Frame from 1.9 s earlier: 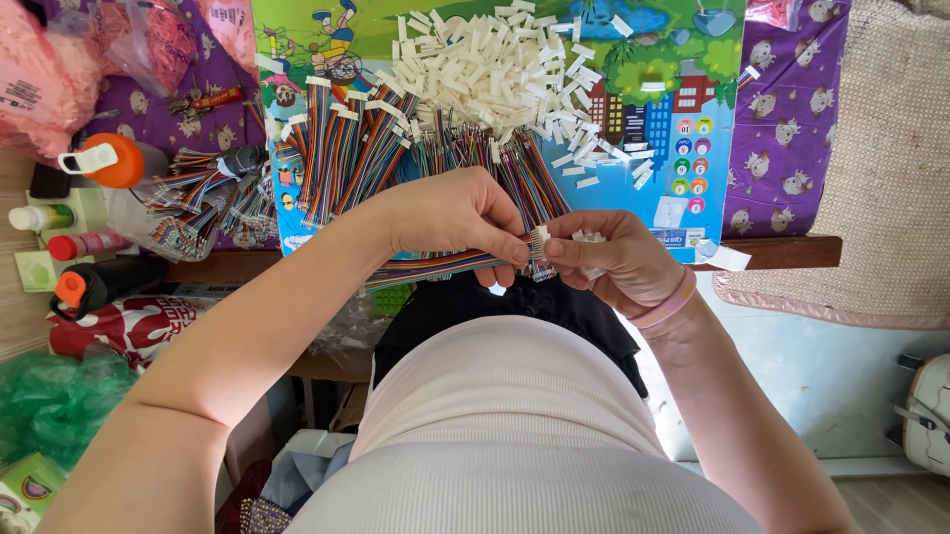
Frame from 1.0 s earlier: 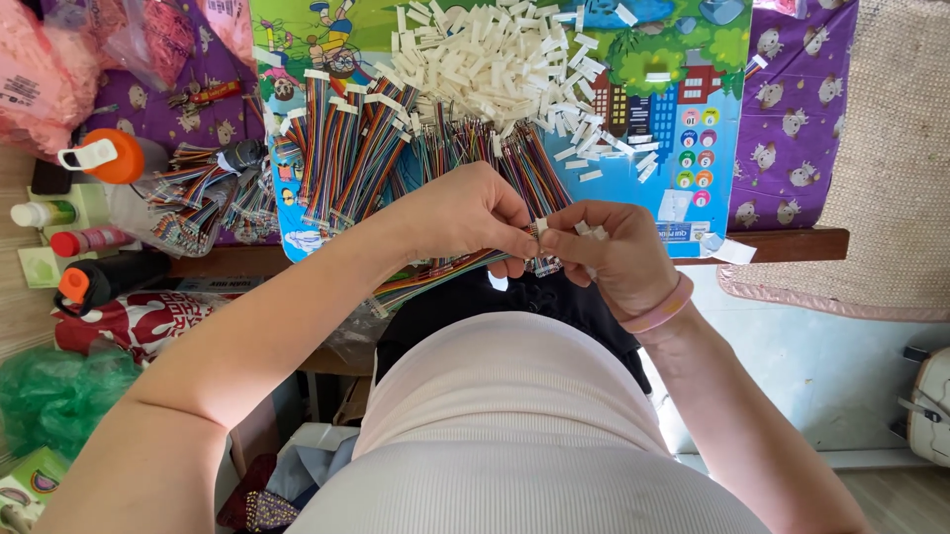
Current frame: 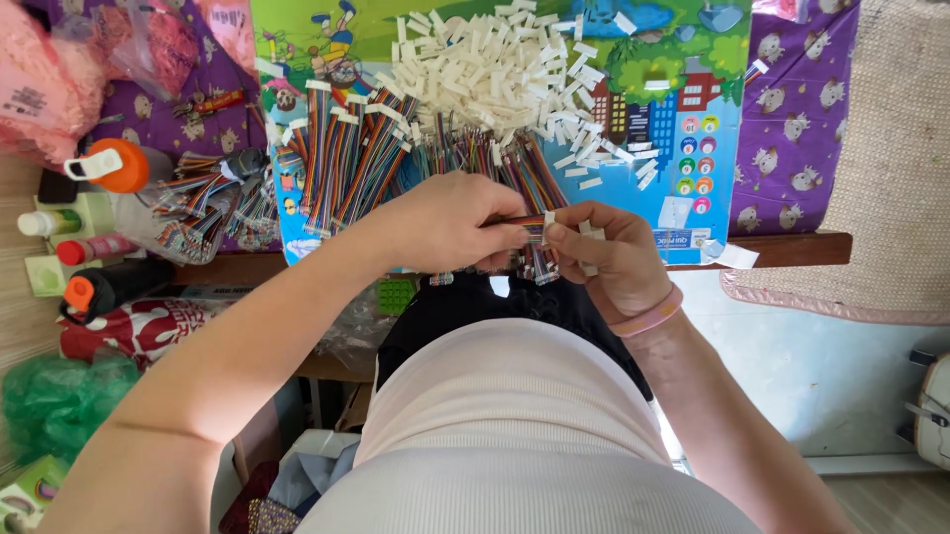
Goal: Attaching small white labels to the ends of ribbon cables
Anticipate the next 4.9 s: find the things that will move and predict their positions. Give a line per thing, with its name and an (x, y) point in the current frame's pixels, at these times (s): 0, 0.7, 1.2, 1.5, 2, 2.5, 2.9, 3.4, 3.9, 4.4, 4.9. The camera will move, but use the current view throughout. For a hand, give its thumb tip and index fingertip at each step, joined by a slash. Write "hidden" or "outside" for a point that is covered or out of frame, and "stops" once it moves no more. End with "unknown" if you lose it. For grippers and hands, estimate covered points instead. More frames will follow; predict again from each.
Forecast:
multicolored ribbon cable: (482, 237) (363, 201) (349, 190) stops
multicolored ribbon cable: hidden (553, 191) (558, 190) (558, 157) (511, 191) (500, 255) (502, 258) (518, 235) (496, 243) (475, 265) (478, 269)
handful of small white labels: (589, 248) hidden hidden hidden hidden hidden hidden (591, 242) (584, 247) (566, 223) (564, 232)
left hand: (525, 235)/(515, 260) (390, 177)/(390, 174) (562, 227)/(560, 227) (567, 227)/(576, 225) (502, 109)/(516, 106) (550, 216)/(548, 223) (551, 221)/(555, 223) (555, 212)/(563, 219) (550, 217)/(553, 225) (529, 249)/(534, 251) (541, 265)/(545, 263)
right hand: (545, 232)/(547, 226) (585, 215)/(588, 227) (588, 229)/(596, 236) (554, 245)/(560, 246) (533, 272)/(535, 273) (556, 177)/(547, 191) (554, 184)/(550, 189) (573, 179)/(559, 190) (569, 187)/(557, 199) (556, 229)/(544, 199) (545, 234)/(533, 210)

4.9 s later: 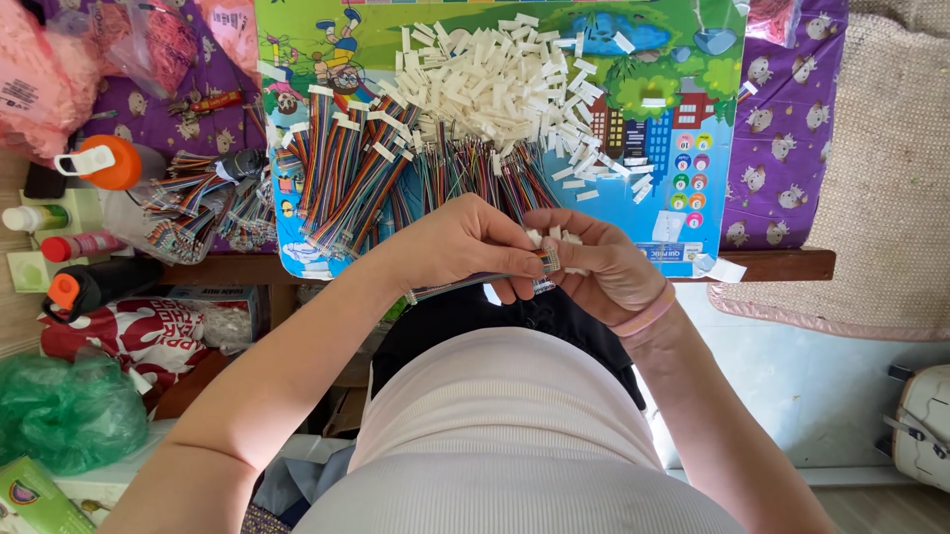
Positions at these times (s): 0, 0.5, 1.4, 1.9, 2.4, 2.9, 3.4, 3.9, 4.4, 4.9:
multicolored ribbon cable: (478, 277) (453, 268) (451, 269) (452, 273) (450, 274) (466, 250) (456, 268) (481, 249) stops
handful of small white labels: (563, 243) (583, 273) (584, 273) (580, 253) (578, 255) (589, 273) (585, 278) (585, 267) (574, 270) (572, 271)
left hand: (541, 275)/(545, 274) (524, 267)/(524, 271) (522, 268)/(527, 271) (523, 263)/(526, 270) (514, 259)/(517, 281) (519, 211)/(527, 227) (518, 229)/(531, 241) (522, 249)/(514, 270) (520, 250)/(513, 273) (506, 239)/(498, 251)
right hand: (544, 245)/(532, 221) (552, 248)/(536, 234) (549, 253)/(536, 242) (534, 255)/(535, 243) (537, 253)/(533, 245) (543, 239)/(539, 228) (539, 255)/(533, 244) (542, 246)/(540, 235) (531, 246)/(529, 240) (529, 241)/(526, 235)

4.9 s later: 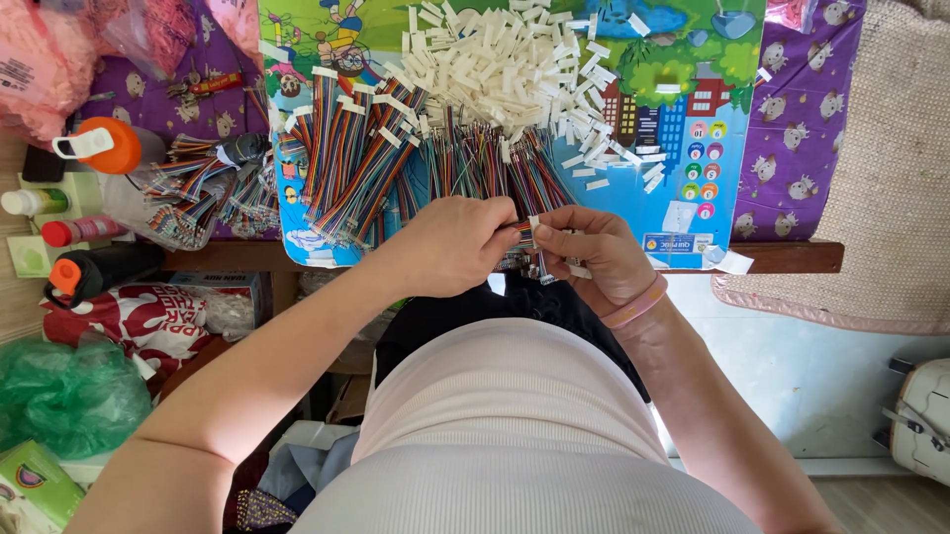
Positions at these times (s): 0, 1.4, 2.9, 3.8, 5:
multicolored ribbon cable: (482, 240) (347, 170) stops
multicolored ribbon cable: hidden (571, 150) (502, 260) (499, 251) (484, 264)
handful of small white labels: (579, 264) (603, 269) (581, 246) (589, 230) (574, 247)
left hand: (513, 231)/(504, 243) (576, 215)/(589, 218) (552, 217)/(559, 222) (554, 205)/(554, 214) (558, 261)/(558, 266)
right hand: (536, 232)/(533, 226) (562, 231)/(576, 260) (567, 184)/(556, 202) (596, 191)/(568, 169) (560, 240)/(545, 229)

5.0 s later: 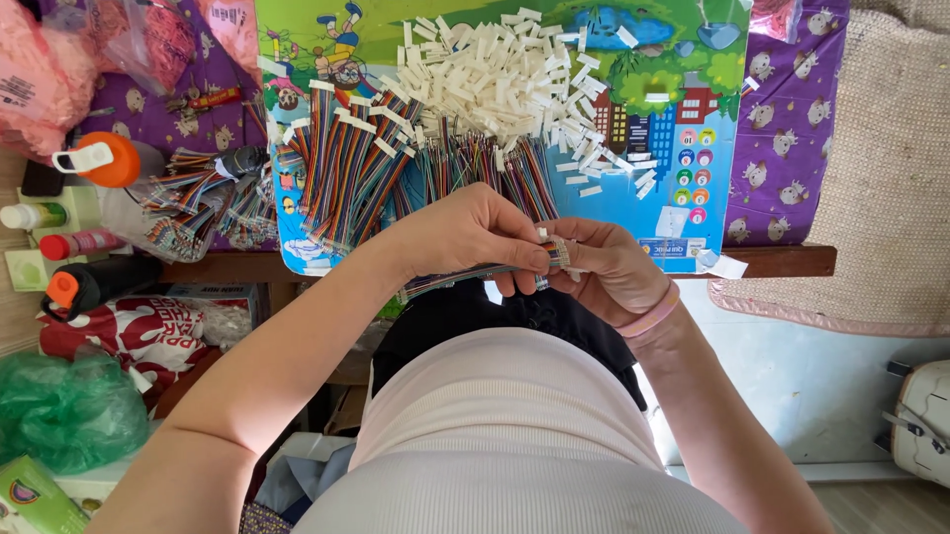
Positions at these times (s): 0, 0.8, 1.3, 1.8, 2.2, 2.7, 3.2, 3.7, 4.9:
multicolored ribbon cable: (478, 271) (465, 262) (463, 261) (465, 260) (462, 262) (463, 264) (464, 272) (468, 263) (371, 196)
handful of small white labels: (567, 254) (589, 270) (595, 269) (595, 271) (594, 273) (595, 272) (585, 255) (586, 254) hidden
left hand: (550, 267)/(550, 272) (536, 260)/(534, 268) (536, 261)/(540, 264) (536, 267)/(539, 267) (533, 266)/(537, 266) (532, 264)/(536, 267) (535, 261)/(536, 268) (521, 261)/(524, 275) (386, 150)/(385, 133)
right hand: (553, 247)/(538, 237) (567, 252)/(551, 235) (565, 252)/(554, 238) (563, 251)/(552, 239) (560, 252)/(546, 238) (558, 257)/(549, 245) (544, 252)/(546, 239) (541, 250)/(540, 241) (541, 257)/(564, 264)

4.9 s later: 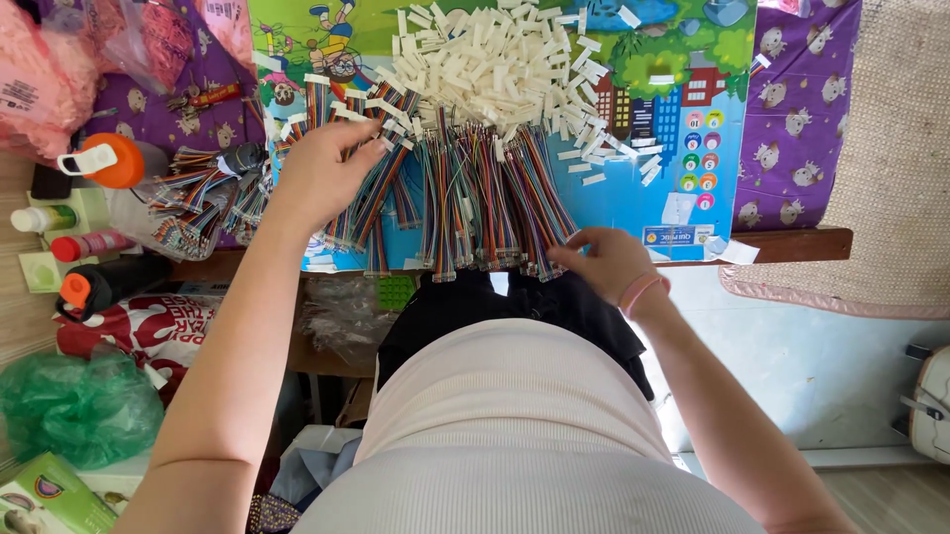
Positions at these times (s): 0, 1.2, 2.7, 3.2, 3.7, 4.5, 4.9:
multicolored ribbon cable: (552, 190) (605, 117) (509, 252) (497, 235) (492, 264) (474, 258) (475, 254)
handful of small white labels: hidden (626, 260) (593, 242) (586, 234) (586, 237) (595, 262) (602, 263)
left hand: (381, 142)/(380, 125) (556, 198)/(581, 200) (557, 222)/(567, 217) (540, 196)/(548, 201) (549, 251)/(555, 256) stops
right hand: (543, 247)/(567, 253) (601, 221)/(594, 237) (575, 179)/(563, 198) (586, 219)/(563, 185) (567, 221)/(552, 200) (572, 242)/(558, 227) (577, 244)/(565, 231)

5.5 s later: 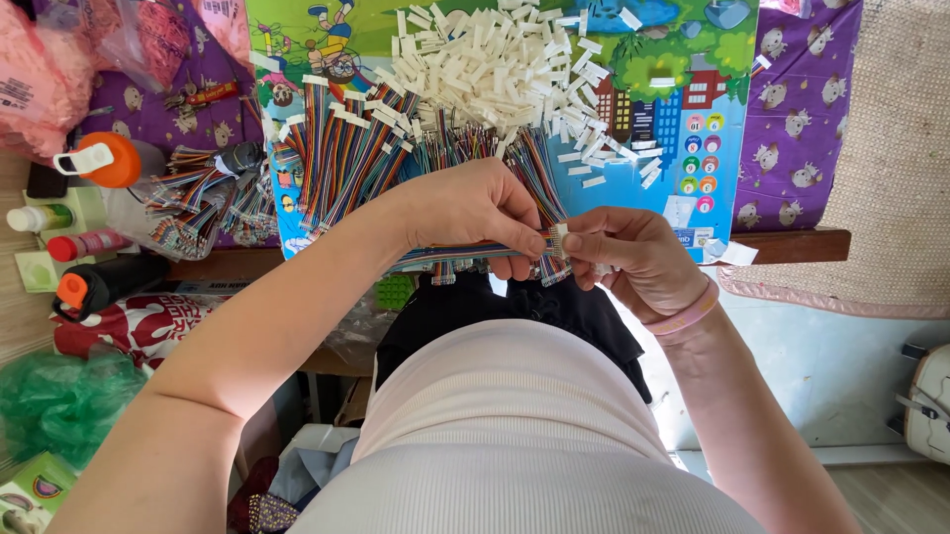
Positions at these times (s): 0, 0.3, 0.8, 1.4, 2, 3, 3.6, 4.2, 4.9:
multicolored ribbon cable: (472, 252) (472, 258) (473, 265) (486, 252) (494, 243) (349, 171) stops
multicolored ribbon cable: hidden hidden hidden hidden hidden (536, 191) (568, 167) (523, 184) (517, 186)
handful of small white labels: (606, 267) (601, 266) (599, 248) (594, 253) (577, 251) hidden hidden hidden hidden
left hand: (544, 254)/(548, 255) (543, 257)/(545, 258) (542, 259)/(546, 268) (543, 241)/(549, 266) (535, 232)/(518, 250) (545, 264)/(558, 257) (562, 246)/(560, 227) (553, 225)/(559, 219) (556, 231)/(554, 229)
right hand: (570, 244)/(561, 233) (568, 241)/(562, 235) (559, 246)/(559, 236) (562, 240)/(560, 233) (545, 230)/(546, 224) (552, 267)/(550, 268) (554, 254)/(554, 271) (544, 270)/(537, 277) (544, 268)/(540, 275)

